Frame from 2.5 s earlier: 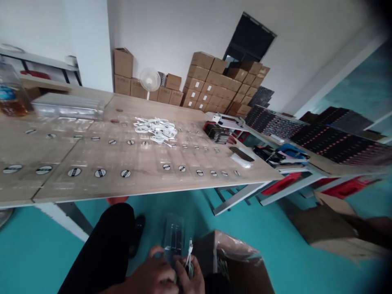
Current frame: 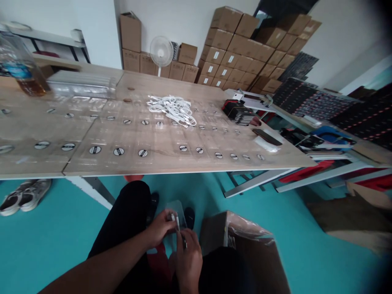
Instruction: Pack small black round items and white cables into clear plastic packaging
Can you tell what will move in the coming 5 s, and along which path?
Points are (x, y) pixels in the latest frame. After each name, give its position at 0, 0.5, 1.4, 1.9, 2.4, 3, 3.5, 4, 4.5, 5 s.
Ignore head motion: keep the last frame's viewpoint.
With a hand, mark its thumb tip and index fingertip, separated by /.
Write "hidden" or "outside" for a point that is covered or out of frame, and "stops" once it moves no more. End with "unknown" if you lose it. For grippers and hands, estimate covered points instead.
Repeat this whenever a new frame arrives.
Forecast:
clear plastic tray with round label: (176, 227) (173, 232) (171, 235) (168, 232) (170, 231) (168, 230) (170, 241) (177, 233) (182, 233) (177, 237)
coiled white cable: (179, 238) (175, 240) (172, 243) (172, 240) (173, 237) (170, 237) (168, 251) (175, 240) (179, 243) (174, 247)
left hand: (179, 223)/(176, 215) (179, 221)/(178, 217) (180, 223)/(177, 226) (174, 213)/(173, 217) (171, 209)/(170, 210) (171, 210)/(169, 211) (179, 223)/(176, 228) (181, 225)/(182, 216) (183, 235)/(186, 215) (185, 220)/(184, 218)
right hand: (179, 232)/(176, 232) (182, 231)/(177, 233) (175, 234)/(174, 242) (175, 237)/(176, 234) (182, 238)/(183, 234) (173, 239)/(178, 233) (172, 238)/(176, 228) (178, 237)/(176, 232) (184, 238)/(182, 232) (179, 242)/(180, 231)

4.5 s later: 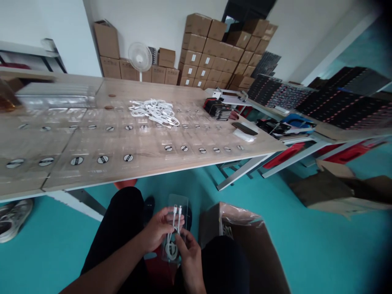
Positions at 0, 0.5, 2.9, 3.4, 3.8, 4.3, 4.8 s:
clear plastic tray with round label: (175, 229) (170, 233) (150, 156) stops
coiled white cable: (173, 239) (169, 244) (151, 158) stops
coiled white cable: hidden hidden (173, 118) (190, 108) (191, 246) (191, 240) (185, 239)
left hand: (175, 231)/(177, 211) (176, 216)/(175, 214) (171, 114)/(171, 110) (183, 98)/(186, 101) (195, 224)/(198, 220) (189, 244)/(183, 249) (178, 229)/(179, 245)

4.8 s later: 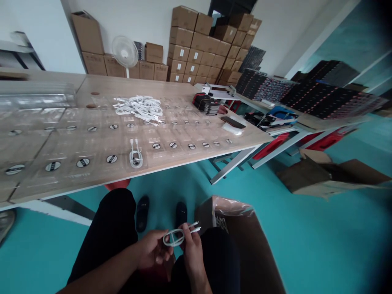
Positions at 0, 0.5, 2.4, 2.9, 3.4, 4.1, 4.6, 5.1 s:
clear plastic tray with round label: (156, 142) (156, 142) (156, 142) (156, 141) (172, 201) (162, 225) (159, 223) (162, 236)
coiled white cable: (178, 236) (181, 236) hidden hidden hidden (179, 232) (179, 239) (176, 247)
left hand: (171, 226)/(172, 243) (178, 246)/(175, 251) (179, 228)/(180, 229) (160, 155)/(168, 157) (183, 235)/(189, 239) (162, 213)/(161, 210) (160, 213)/(157, 199) (168, 221)/(170, 221)

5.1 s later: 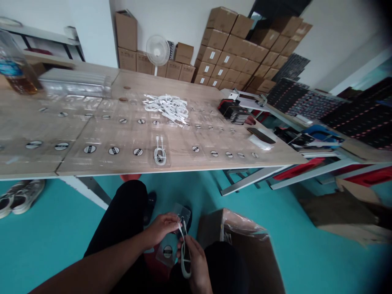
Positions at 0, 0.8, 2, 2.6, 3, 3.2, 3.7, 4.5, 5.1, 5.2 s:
clear plastic tray with round label: (173, 238) (173, 228) (166, 224) (170, 230) (169, 230) (170, 231) (169, 230) (161, 223) (165, 227) (166, 232)
coiled white cable: (185, 252) (183, 243) (167, 233) (172, 237) (169, 238) (171, 238) (170, 236) (165, 228) (166, 233) (164, 239)
left hand: (180, 224)/(181, 225) (173, 220)/(170, 202) (172, 212)/(165, 218) (175, 217)/(172, 215) (175, 218)/(175, 215) (175, 220)/(177, 219) (177, 219)/(175, 222) (165, 202)/(162, 207) (173, 211)/(169, 216) (175, 216)/(171, 221)
right hand: (185, 234)/(180, 242) (180, 230)/(178, 238) (167, 229)/(165, 228) (178, 228)/(173, 231) (175, 231)/(173, 234) (176, 231)/(173, 235) (176, 231)/(171, 235) (166, 234)/(171, 226) (163, 239)/(162, 240) (168, 233)/(165, 237)

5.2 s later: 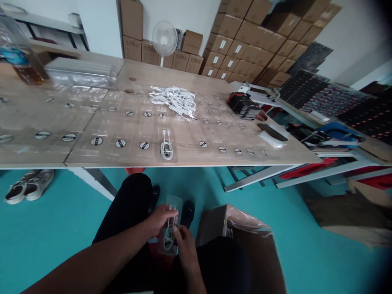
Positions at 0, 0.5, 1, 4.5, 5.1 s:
clear plastic tray with round label: (170, 225) (173, 227) (177, 225) (166, 141) (166, 141)
coiled white cable: (169, 233) (173, 234) (177, 234) (166, 144) (166, 144)
coiled white cable: hidden hidden hidden (222, 216) (203, 236)
left hand: (180, 211)/(175, 216) (181, 215)/(179, 212) (178, 227)/(170, 196) (207, 211)/(214, 212) (195, 239)/(190, 249)
right hand: (173, 227)/(170, 230) (178, 224)/(172, 224) (181, 224)/(175, 219) unknown

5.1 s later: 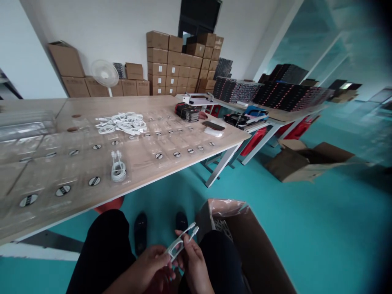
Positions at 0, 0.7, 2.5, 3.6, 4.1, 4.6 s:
clear plastic tray with round label: (157, 153) (157, 153) (157, 153) (172, 186) (166, 233) (159, 242)
coiled white cable: (180, 243) (177, 242) (172, 242) hidden (180, 240) (183, 242)
left hand: (171, 251)/(172, 264) (170, 253)/(170, 260) (162, 241)/(160, 258) (175, 205)/(184, 205) (172, 273)/(179, 262) (158, 233)/(157, 222)
right hand: (185, 235)/(175, 232) (180, 236)/(176, 240) (178, 236)/(180, 237) unknown

